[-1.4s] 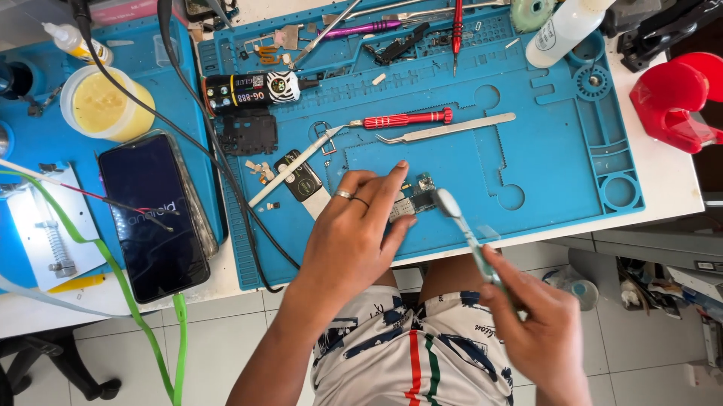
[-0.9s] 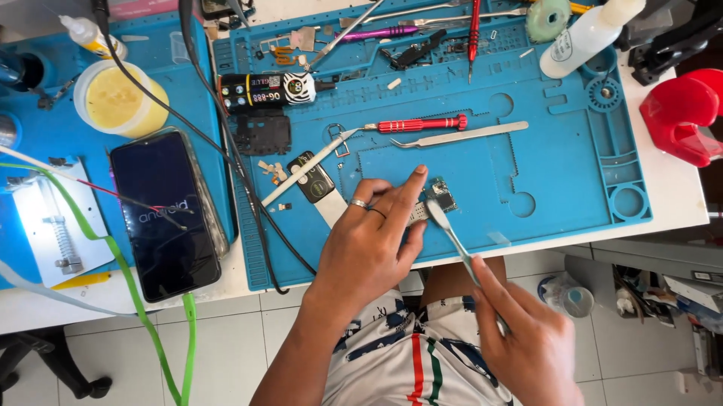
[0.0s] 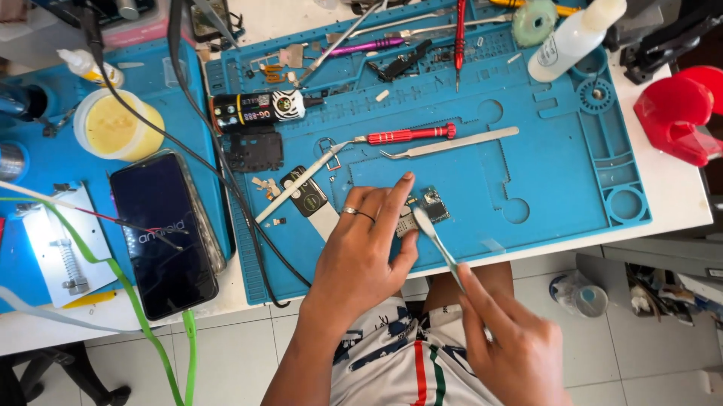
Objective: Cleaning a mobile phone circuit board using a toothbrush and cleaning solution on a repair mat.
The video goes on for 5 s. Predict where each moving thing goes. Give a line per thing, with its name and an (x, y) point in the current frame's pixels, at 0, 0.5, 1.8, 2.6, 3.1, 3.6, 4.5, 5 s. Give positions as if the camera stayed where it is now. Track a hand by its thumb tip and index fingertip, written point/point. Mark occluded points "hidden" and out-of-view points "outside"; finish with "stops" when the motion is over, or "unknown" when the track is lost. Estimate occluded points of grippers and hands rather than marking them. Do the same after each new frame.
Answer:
white and green toothbrush: (450, 261) (442, 237) (428, 263) (467, 234) (470, 230) (459, 238) (479, 239) (480, 243)
left hand: (413, 228)/(410, 176) (411, 228)/(407, 175) (398, 244)/(379, 157) (401, 243)/(391, 158) (406, 243)/(403, 162) (407, 245)/(404, 167) (408, 246)/(415, 173) (409, 241)/(406, 171)
right hand: (469, 297)/(462, 266) (456, 270)/(453, 236) (451, 306)/(445, 271) (483, 273)/(482, 240) (487, 272)/(485, 239) (476, 280)/(467, 247) (491, 274)/(489, 249) (490, 280)/(492, 247)

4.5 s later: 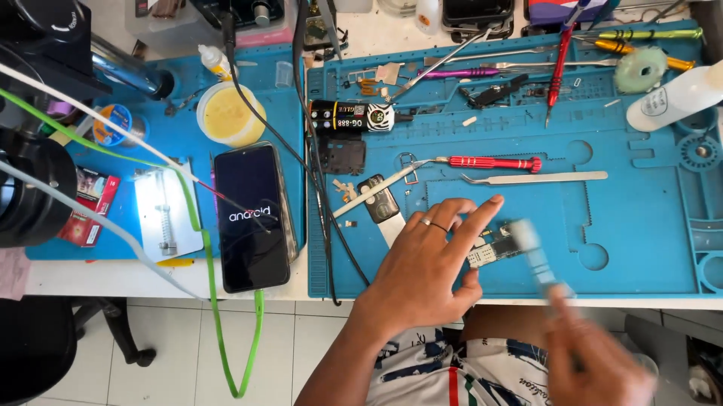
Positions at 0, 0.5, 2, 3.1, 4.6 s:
white and green toothbrush: (544, 276) (546, 280) (551, 287) (548, 282) (633, 128)
phone circuit board: (495, 245) (492, 239) (499, 240) (500, 240) (529, 197)
left hand: (473, 270)/(496, 200) (475, 265)/(488, 196) (475, 265)/(495, 206) (477, 265)/(498, 207) (496, 202)/(497, 139)
right hand: (553, 315)/(555, 288) (551, 320)/(561, 288) (559, 340)/(570, 299) (555, 330)/(568, 289) (552, 195)/(552, 179)

